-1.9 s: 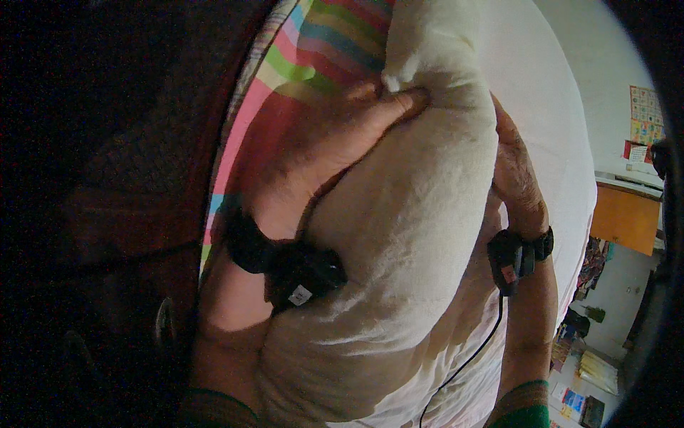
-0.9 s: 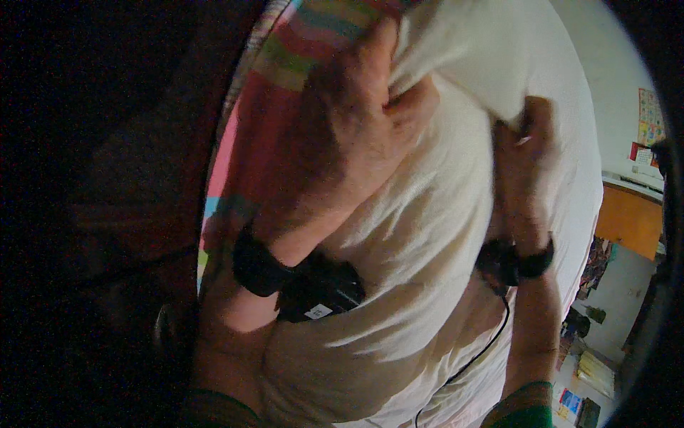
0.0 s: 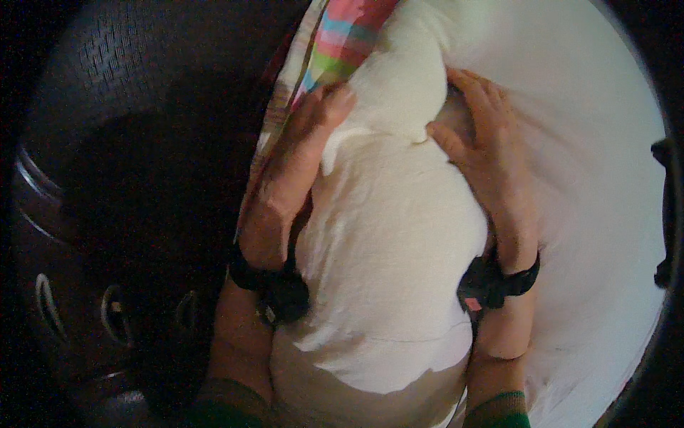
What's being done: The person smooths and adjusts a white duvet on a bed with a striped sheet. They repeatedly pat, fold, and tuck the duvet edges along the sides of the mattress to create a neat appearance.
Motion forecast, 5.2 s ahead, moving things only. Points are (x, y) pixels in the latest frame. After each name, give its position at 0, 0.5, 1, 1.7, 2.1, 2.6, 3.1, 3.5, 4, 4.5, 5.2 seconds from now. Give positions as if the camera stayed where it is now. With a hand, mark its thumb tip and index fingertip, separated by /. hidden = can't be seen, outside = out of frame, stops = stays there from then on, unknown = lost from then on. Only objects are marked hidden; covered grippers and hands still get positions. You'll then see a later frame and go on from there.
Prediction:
white duvet: (470, 214) (445, 167) (320, 98) (297, 87) (308, 98) (314, 94) (332, 90) (342, 84) (353, 78) (369, 95) (384, 96)
left hand: (343, 101)/(333, 88) (263, 95)/(269, 85) (237, 104)/(245, 91) (213, 57)/(227, 54) (237, 82)/(252, 82) (222, 68)/(220, 57) (262, 77)/(265, 69) (257, 81)/(259, 59) (269, 31)/(267, 39) (266, 47)/(263, 30) (276, 27)/(264, 13)
right hand: (435, 127)/(451, 76) (331, 129)/(338, 82) (259, 104)/(263, 85) (253, 91)/(256, 75) (252, 90)/(262, 68) (272, 90)/(276, 80) (292, 69)/(302, 47) (295, 73)/(297, 68) (303, 75)/(308, 73) (310, 80)/(311, 72) (322, 77)/(322, 68)

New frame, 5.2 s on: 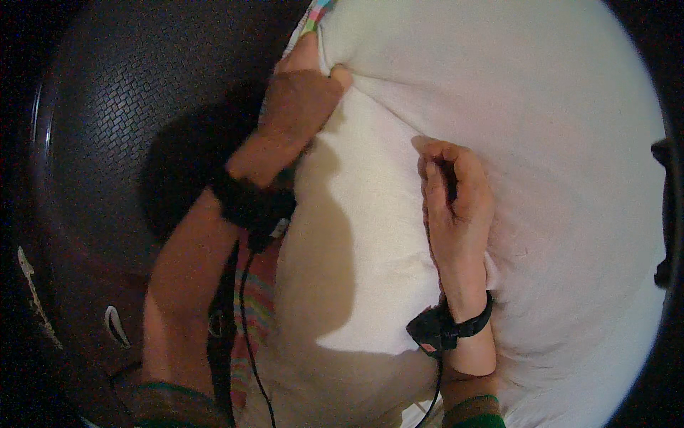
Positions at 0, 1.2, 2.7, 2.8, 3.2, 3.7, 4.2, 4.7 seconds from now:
white duvet: (508, 203) (415, 276) (479, 332) (481, 336) (482, 302) (439, 325) (400, 353) (376, 389)
left hand: (342, 67)/(316, 41) (288, 273)/(288, 247) (221, 131)/(187, 101) (223, 125)/(179, 89) (331, 178)/(300, 108) (246, 263)/(227, 220) (221, 287)/(213, 250) (221, 368)/(220, 339)
right hand: (430, 168)/(429, 153) (474, 118)/(465, 105) (401, 371)/(420, 349) (400, 372)/(420, 350) (404, 376)/(425, 352) (414, 374)/(435, 350) (420, 377)/(441, 351) (429, 373)/(449, 352)

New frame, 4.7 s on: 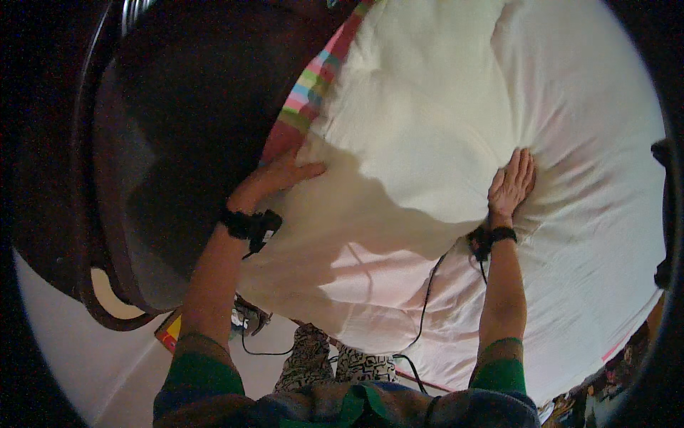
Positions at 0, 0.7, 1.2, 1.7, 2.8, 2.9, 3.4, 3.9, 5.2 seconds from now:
white duvet: (481, 160) (493, 209) (498, 225) (501, 251) (444, 299) (431, 299) (436, 290) (440, 300) (432, 313)
left hand: (321, 162)/(310, 141) (321, 143)/(311, 130) (323, 137)/(314, 126) (334, 126)/(321, 105) (253, 244)/(251, 232) (258, 233)/(253, 224) (260, 243)/(260, 224) (283, 262)/(279, 244) (354, 281)/(358, 274)
right hand: (503, 168)/(517, 149) (418, 191)/(431, 166) (426, 241)/(440, 224) (416, 281)/(430, 266) (451, 354)/(450, 341) (455, 356)/(457, 346) (388, 331)/(387, 317) (384, 323)/(380, 313) (348, 310)/(341, 297)

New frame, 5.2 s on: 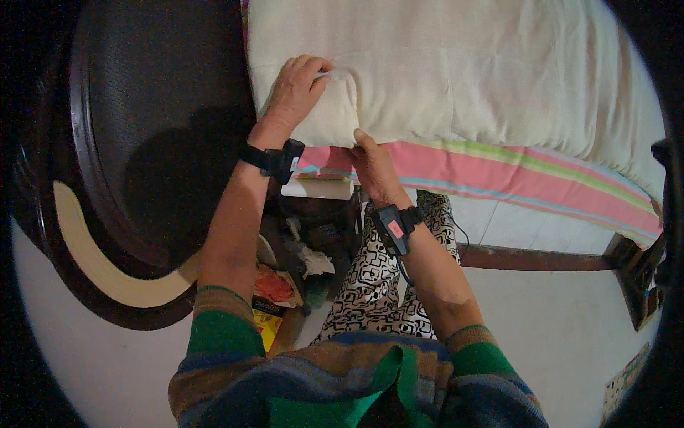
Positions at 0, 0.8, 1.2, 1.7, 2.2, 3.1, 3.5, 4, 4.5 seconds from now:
white duvet: (454, 59) (462, 67) (471, 68) (446, 69) (432, 60) (404, 48) (390, 45) (387, 42) (398, 22)
left hand: (332, 78)/(331, 67) (290, 67)/(276, 58) (338, 91)/(321, 85) (337, 103)/(321, 73) (360, 98)/(354, 70) (384, 102)/(381, 72) (395, 90)/(386, 75) (400, 89)/(391, 85) (429, 43)/(443, 45)
right hand: (358, 130)/(346, 131) (359, 117)/(344, 113) (352, 117)/(341, 113) (345, 150)/(336, 151) (391, 131)/(386, 129) (383, 140)/(377, 140) (414, 119)/(410, 114) (417, 135)/(413, 128) (419, 131)/(414, 123)

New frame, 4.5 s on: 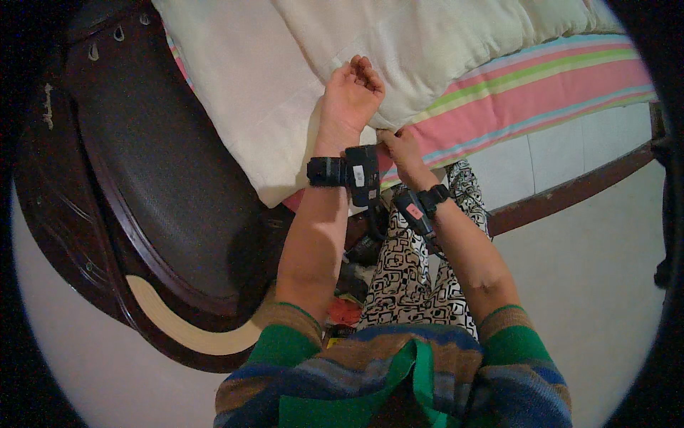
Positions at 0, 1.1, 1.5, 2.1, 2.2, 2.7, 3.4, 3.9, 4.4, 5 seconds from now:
white duvet: (331, 48) (306, 45) (295, 36) (311, 32) (306, 32) (307, 15) outside outside outside outside
left hand: (344, 61)/(355, 57) (398, 70)/(390, 43) (383, 67)/(378, 47) (406, 64)/(397, 32) (410, 61)/(403, 31) (394, 54)/(393, 31) (417, 36)/(414, 14) (404, 35)/(405, 11) (413, 42)/(402, 12) (438, 34)/(429, 2)
right hand: (377, 132)/(377, 126) (374, 124)/(380, 111) (395, 85)/(396, 81) (409, 109)/(414, 100) (405, 112)/(410, 104) (415, 61)/(422, 54) (428, 84)/(435, 78) (430, 33)/(437, 32) (453, 53)/(454, 49) (473, 74)/(473, 69)

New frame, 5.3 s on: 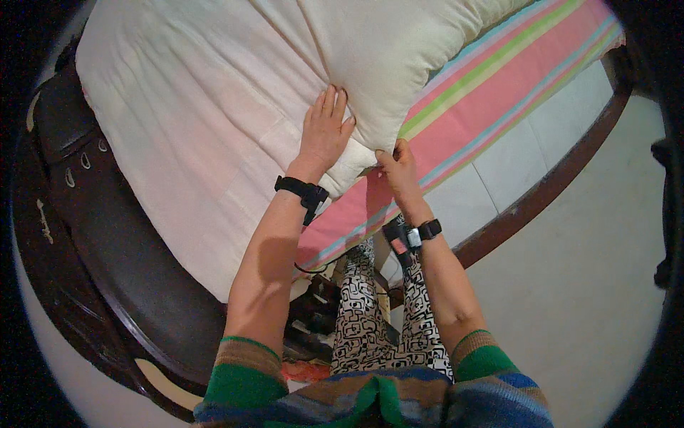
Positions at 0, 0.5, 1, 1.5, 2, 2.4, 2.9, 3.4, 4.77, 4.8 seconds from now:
white duvet: (246, 96) (256, 85) (259, 82) (277, 85) (257, 92) (261, 79) (262, 68) (273, 42) (291, 59) (291, 61)
left hand: (347, 119)/(340, 91) (333, 118)/(326, 95) (324, 132)/(311, 107) (333, 141)/(318, 115) (359, 126)/(355, 101) (351, 130)/(343, 100) (389, 95)/(380, 65) (384, 103)/(367, 68) (409, 99)/(409, 67) (408, 98)/(408, 68)
right hand: (378, 150)/(382, 145) (383, 116)/(387, 108) (397, 114)/(392, 110) (412, 135)/(409, 131) (390, 125)/(389, 115) (401, 121)/(401, 109) (417, 119)/(414, 115) (445, 60)/(442, 53) (473, 39)/(474, 42) (472, 40)/(470, 44)

